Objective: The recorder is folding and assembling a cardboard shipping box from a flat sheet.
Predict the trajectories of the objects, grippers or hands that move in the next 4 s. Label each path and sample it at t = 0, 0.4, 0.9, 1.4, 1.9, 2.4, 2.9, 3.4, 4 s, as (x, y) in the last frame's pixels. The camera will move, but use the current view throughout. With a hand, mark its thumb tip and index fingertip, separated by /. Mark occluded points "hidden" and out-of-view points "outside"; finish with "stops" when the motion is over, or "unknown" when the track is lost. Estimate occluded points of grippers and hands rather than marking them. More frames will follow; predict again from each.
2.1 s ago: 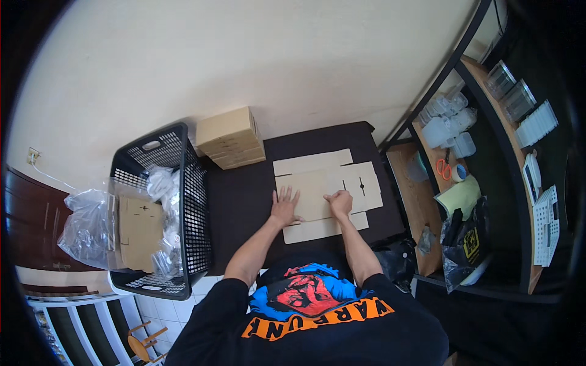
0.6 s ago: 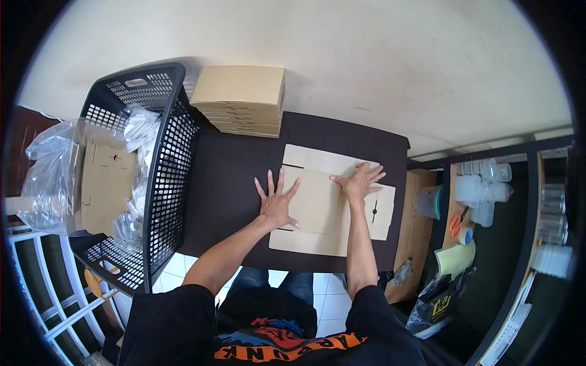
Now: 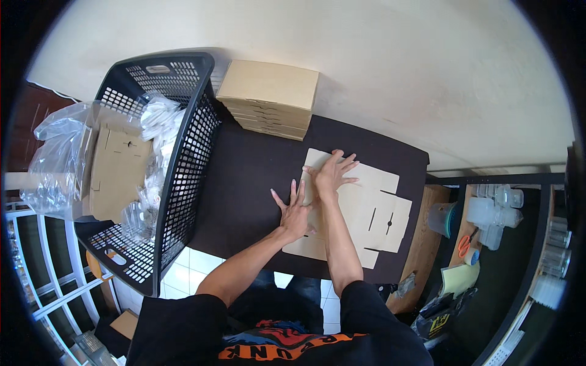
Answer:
left hand: (310, 231)/(315, 198) (309, 233)/(313, 196) (312, 231)/(316, 193) (303, 236)/(316, 194) (286, 232)/(316, 195) (281, 237)/(316, 198) (280, 238)/(318, 200) (279, 238)/(315, 198) (318, 233)/(329, 202)
right hand: (306, 170)/(336, 155) (336, 178)/(369, 165) (328, 209)/(365, 191) (308, 234)/(348, 204) (331, 241)/(358, 212) (314, 236)/(354, 205) (288, 230)/(328, 199) (329, 239)/(375, 226) (335, 239)/(345, 226)

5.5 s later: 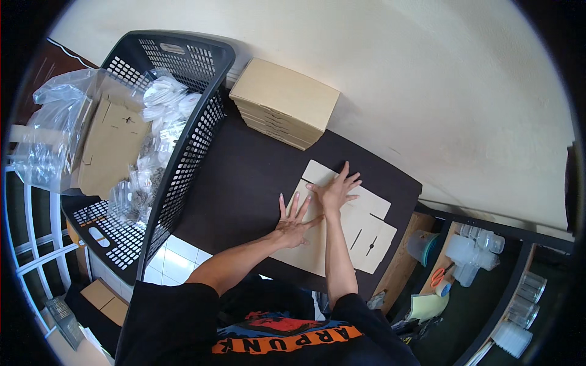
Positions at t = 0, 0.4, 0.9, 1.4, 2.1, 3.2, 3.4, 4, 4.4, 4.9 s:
brown cardboard box blank: (335, 223) (333, 224) (329, 222) (335, 222) (326, 212) (321, 204) (320, 206) (319, 204) (320, 200) (316, 203)
left hand: (307, 244)/(320, 218) (306, 242)/(320, 214) (302, 239)/(318, 210) (273, 231)/(268, 222) (281, 263)/(292, 254) (306, 231)/(316, 209) (309, 239)/(316, 213) (297, 227)/(310, 207) (315, 237)/(318, 216) (317, 234)/(318, 210)

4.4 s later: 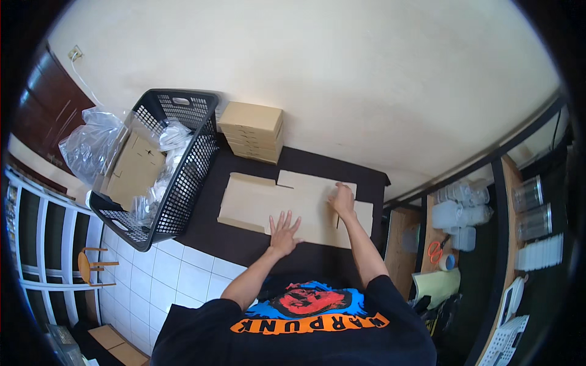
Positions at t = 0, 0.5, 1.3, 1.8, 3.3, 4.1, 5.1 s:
left hand: (301, 238)/(299, 219) (303, 236)/(299, 215) (299, 240)/(303, 206) (296, 242)/(300, 210) (299, 231)/(321, 192) (301, 236)/(303, 205) (268, 227)/(304, 211)
right hand: (326, 204)/(337, 186) (318, 195)/(316, 187) (333, 203)/(362, 181) (289, 193)/(317, 165) (332, 198)/(332, 194) (331, 231)/(341, 220) (330, 237)/(333, 227)

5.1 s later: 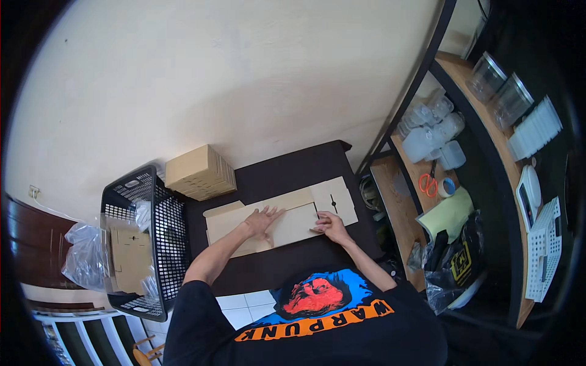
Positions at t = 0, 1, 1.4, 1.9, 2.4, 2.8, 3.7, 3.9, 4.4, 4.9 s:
right hand: (321, 225)/(319, 214) (324, 253)/(311, 242) (325, 253)/(314, 240) (322, 254)/(312, 241) (318, 242)/(310, 231) (316, 232)/(313, 231) (312, 235)/(313, 230) (315, 229)/(319, 218) (317, 234)/(306, 198) (301, 244)/(286, 200)

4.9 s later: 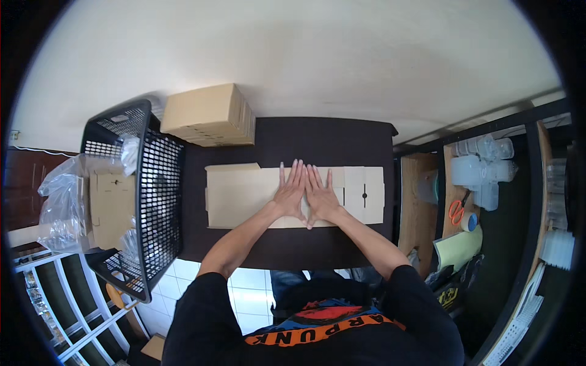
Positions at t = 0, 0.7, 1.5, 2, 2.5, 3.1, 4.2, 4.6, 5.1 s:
brown cardboard box blank: (300, 196) (306, 197) (300, 197) (300, 188) (292, 193) (260, 184) (248, 198) (246, 204) (245, 199)
left hand: (300, 223)/(304, 168) (289, 231)/(302, 175) (287, 220)/(290, 180) (298, 231)/(278, 204) (306, 213)/(315, 210) (239, 207)/(241, 196) (239, 252)/(236, 249) (228, 253)/(224, 250) (237, 249)/(224, 238)
right hand: (311, 227)/(308, 173) (345, 225)/(341, 171) (341, 205)/(337, 172) (335, 179)/(335, 156) (332, 165)/(327, 162) (374, 195)/(376, 180) (281, 251)/(286, 246) (289, 247)/(293, 242) (279, 248)/(290, 241)

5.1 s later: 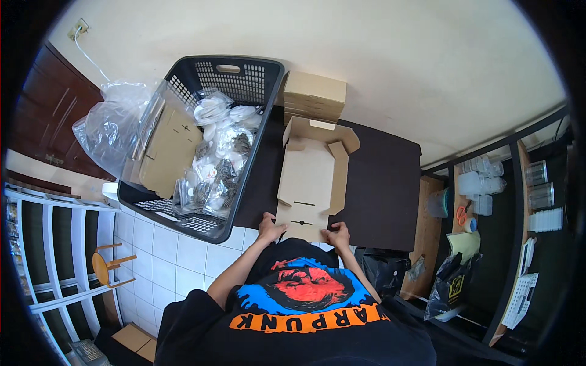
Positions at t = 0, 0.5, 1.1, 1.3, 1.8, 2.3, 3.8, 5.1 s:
brown cardboard box blank: (311, 178) (311, 166) (314, 160) (313, 160) (315, 160) (314, 162) (307, 167) (307, 167)
left hand: (286, 226)/(272, 216) (277, 204)/(275, 191) (288, 195)/(290, 184) (292, 196)/(294, 192) (306, 197)/(302, 194) (301, 202)/(303, 195) (216, 174)/(212, 166) (222, 140)/(229, 134)
right hand: (324, 231)/(334, 226) (337, 207)/(337, 201) (326, 205)/(327, 191) (319, 200)/(319, 188) (313, 202)/(315, 194) (315, 207)/(313, 200) (267, 157)/(268, 153) (317, 173)/(317, 169)

